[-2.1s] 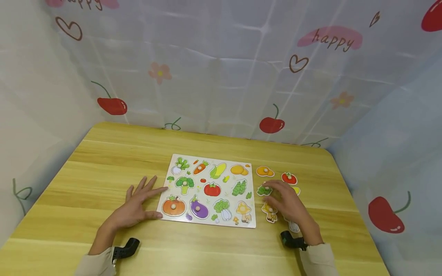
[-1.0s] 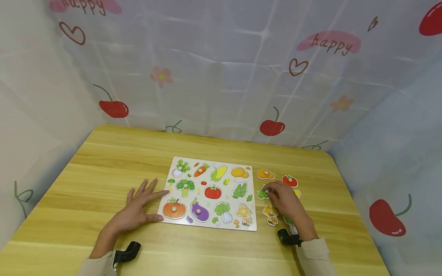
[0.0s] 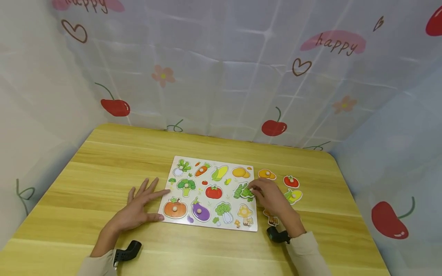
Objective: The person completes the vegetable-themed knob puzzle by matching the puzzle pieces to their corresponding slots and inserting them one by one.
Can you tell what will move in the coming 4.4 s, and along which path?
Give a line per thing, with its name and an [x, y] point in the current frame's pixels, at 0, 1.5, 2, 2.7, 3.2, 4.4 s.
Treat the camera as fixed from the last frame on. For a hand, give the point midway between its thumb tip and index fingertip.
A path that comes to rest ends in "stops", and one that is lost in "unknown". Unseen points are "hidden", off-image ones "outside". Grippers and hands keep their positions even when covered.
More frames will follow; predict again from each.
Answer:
green pea pod puzzle piece: [248, 192] [239, 190] stops
yellow corn puzzle piece: [294, 195] [294, 195] [294, 195] [294, 195] [291, 197] [275, 190]
right hand: [251, 190] [249, 190] [263, 189] [289, 195] [295, 198] [278, 190]

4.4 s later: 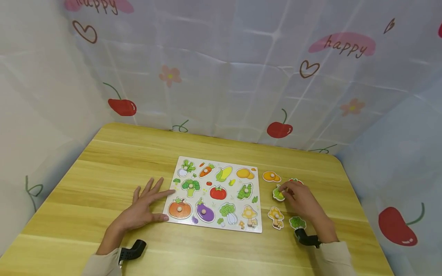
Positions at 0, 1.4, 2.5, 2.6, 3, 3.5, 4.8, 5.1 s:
yellow corn puzzle piece: [280, 192] [225, 176] [223, 174] stops
right hand: [283, 192] [231, 176] [224, 172] [226, 172] [242, 169] [265, 169] [273, 175] [272, 174]

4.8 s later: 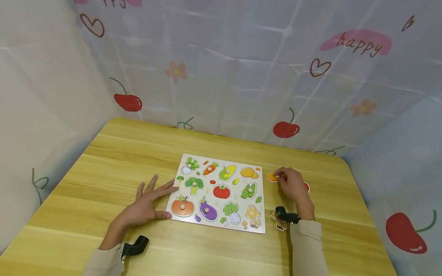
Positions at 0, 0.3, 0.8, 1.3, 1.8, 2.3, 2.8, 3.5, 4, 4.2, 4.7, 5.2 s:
orange potato puzzle piece: [276, 177] [274, 176] [262, 173] [249, 173] stops
red tomato puzzle piece: [306, 187] [306, 187] [306, 187] [306, 187] [306, 187] [306, 187] [306, 187] [306, 187] [306, 187] [300, 184] [299, 185] [294, 184]
right hand: [278, 177] [277, 175] [265, 172] [253, 173] [250, 173] [251, 172] [265, 171] [280, 177] [297, 179] [301, 182] [303, 185] [297, 182]

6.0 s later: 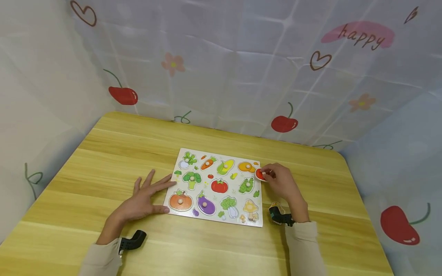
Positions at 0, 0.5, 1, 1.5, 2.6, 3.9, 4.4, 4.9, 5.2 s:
red tomato puzzle piece: [262, 175] [247, 175] [229, 183] [219, 185] stops
right hand: [265, 174] [248, 176] [229, 183] [219, 185] [222, 186] [274, 206] [277, 212] stops

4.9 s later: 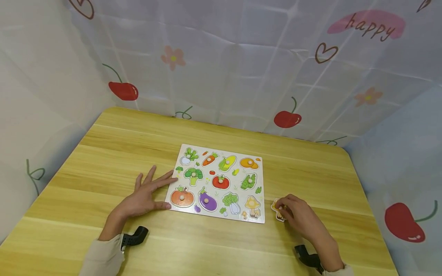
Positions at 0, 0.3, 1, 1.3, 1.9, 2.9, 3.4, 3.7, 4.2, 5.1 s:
yellow mushroom puzzle piece: [279, 209] [278, 209] [267, 208] [258, 207] [253, 206] stops
right hand: [279, 210] [278, 209] [268, 208] [259, 208] [252, 207] [268, 204] [290, 207] [297, 212] [305, 219] [302, 221]

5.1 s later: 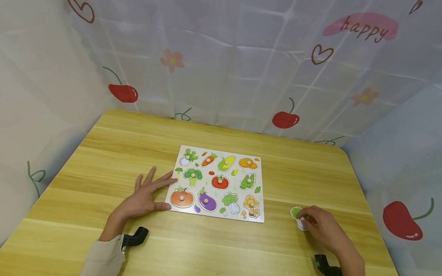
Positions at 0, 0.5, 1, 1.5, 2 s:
green and white cabbage puzzle piece: [299, 218] [287, 210] [266, 204] [249, 202] [240, 201]
right hand: [301, 220] [291, 211] [268, 206] [250, 204] [242, 202]

